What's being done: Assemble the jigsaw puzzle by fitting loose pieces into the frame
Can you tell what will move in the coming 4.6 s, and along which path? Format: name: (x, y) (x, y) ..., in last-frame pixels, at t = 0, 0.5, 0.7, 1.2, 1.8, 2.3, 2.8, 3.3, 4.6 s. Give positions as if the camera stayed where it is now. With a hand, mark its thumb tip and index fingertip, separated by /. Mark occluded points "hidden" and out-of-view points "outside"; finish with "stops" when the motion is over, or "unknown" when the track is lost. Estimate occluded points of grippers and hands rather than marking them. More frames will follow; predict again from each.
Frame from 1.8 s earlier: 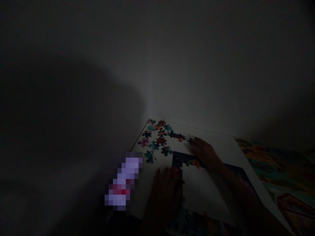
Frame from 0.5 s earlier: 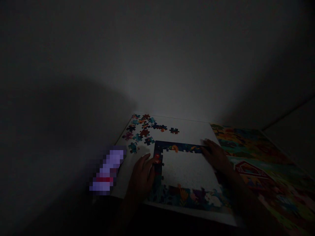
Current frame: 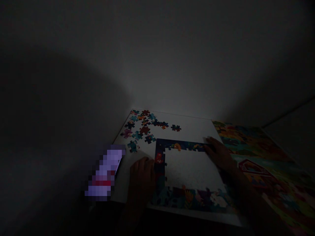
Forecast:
dark multicolored puzzle piece: (176, 128) (176, 128) (176, 128) (176, 128) (176, 128) (176, 128) (176, 128) (176, 128) (172, 150)
right hand: (205, 146)/(205, 139) (205, 146)/(206, 139) (206, 146)/(206, 139) (177, 137)/(175, 132) (144, 134)/(147, 129) (148, 133)/(147, 129) (181, 124)/(178, 122) (175, 129)/(179, 126) (179, 147)/(174, 146)

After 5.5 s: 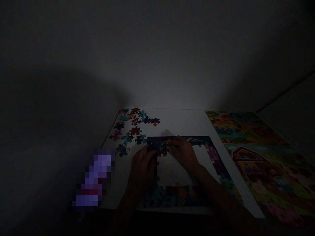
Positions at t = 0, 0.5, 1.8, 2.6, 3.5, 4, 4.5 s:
blue puzzle piece with orange patch: (156, 122) (156, 122) (159, 120) (164, 123) (171, 149) (180, 137) (165, 125)
left hand: (151, 158)/(155, 151) (147, 176)/(153, 165) (147, 176)/(152, 166) (147, 175)/(152, 167) (149, 174)/(152, 166) (214, 232)/(224, 231) unknown
right hand: (172, 146)/(165, 146) (169, 149)/(163, 150) (157, 126)/(158, 120) (163, 124)/(166, 121) (175, 148)/(176, 146) (185, 136)/(187, 132) (166, 123)/(167, 122)

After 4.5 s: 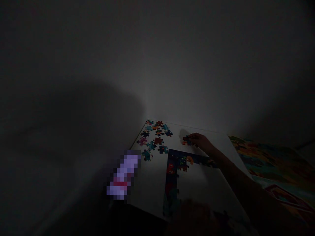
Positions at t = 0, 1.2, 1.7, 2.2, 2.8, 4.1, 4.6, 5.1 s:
dark puzzle piece with orange stripes: hidden hidden hidden (163, 136) (163, 136) (164, 136) (195, 159) (192, 163)
right hand: (189, 139)/(189, 138) (156, 131)/(155, 128) (159, 127)/(157, 126) (169, 130)/(166, 129) (168, 134)/(166, 132) (166, 139)/(167, 134) (199, 161)/(196, 153) (193, 164)/(195, 164)

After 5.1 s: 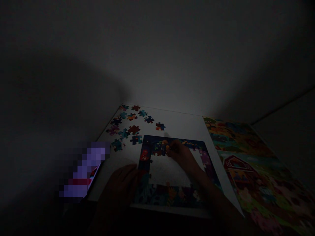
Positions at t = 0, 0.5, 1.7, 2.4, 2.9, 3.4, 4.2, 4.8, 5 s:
dark puzzle piece with orange stripes: (165, 149) (164, 149) (168, 151) (176, 126) stops
right hand: (167, 149)/(170, 149) (167, 149)/(166, 146) (167, 155)/(168, 149) (173, 124)/(172, 120) (158, 130)/(157, 123) (153, 128)/(150, 123) (137, 131)/(135, 126) (137, 131)/(135, 126) (139, 124)/(136, 125)

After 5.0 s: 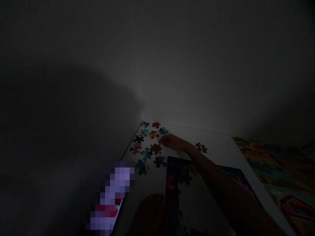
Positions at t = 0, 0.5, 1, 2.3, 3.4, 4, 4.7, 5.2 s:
orange puzzle piece: (154, 134) (154, 135) (158, 136) (197, 168) (198, 169) (197, 168) (168, 144) (165, 146)
left hand: (163, 216)/(169, 205) (164, 215)/(169, 205) (163, 218)/(169, 205) (168, 216)/(171, 205) (167, 215)/(171, 204) (167, 216)/(172, 207) (168, 223)/(168, 209) (166, 231)/(166, 213)
right hand: (162, 142)/(159, 143) (156, 139)/(151, 131) (157, 136)/(157, 137) (201, 171)/(199, 169) (203, 169)/(202, 170) (202, 167)/(199, 169) (168, 145)/(166, 143) (169, 153)/(159, 149)

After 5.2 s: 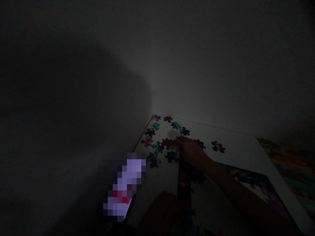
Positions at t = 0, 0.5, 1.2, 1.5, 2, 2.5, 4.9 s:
teal puzzle piece: (153, 160) (154, 158) (216, 181) (209, 176) (206, 175) (207, 174) (166, 134)
teal and orange puzzle piece: (156, 118) (156, 118) (156, 118) (156, 118) (156, 118) (156, 118) (164, 123)
left hand: (179, 227)/(179, 209) (168, 216)/(180, 205) (174, 212)/(187, 204) stops
right hand: (182, 149)/(171, 144) (153, 170)/(151, 154) (220, 179)/(217, 172) (213, 174)/(207, 167) (212, 175)/(206, 168) (210, 183)/(206, 166) (164, 124)/(165, 124)

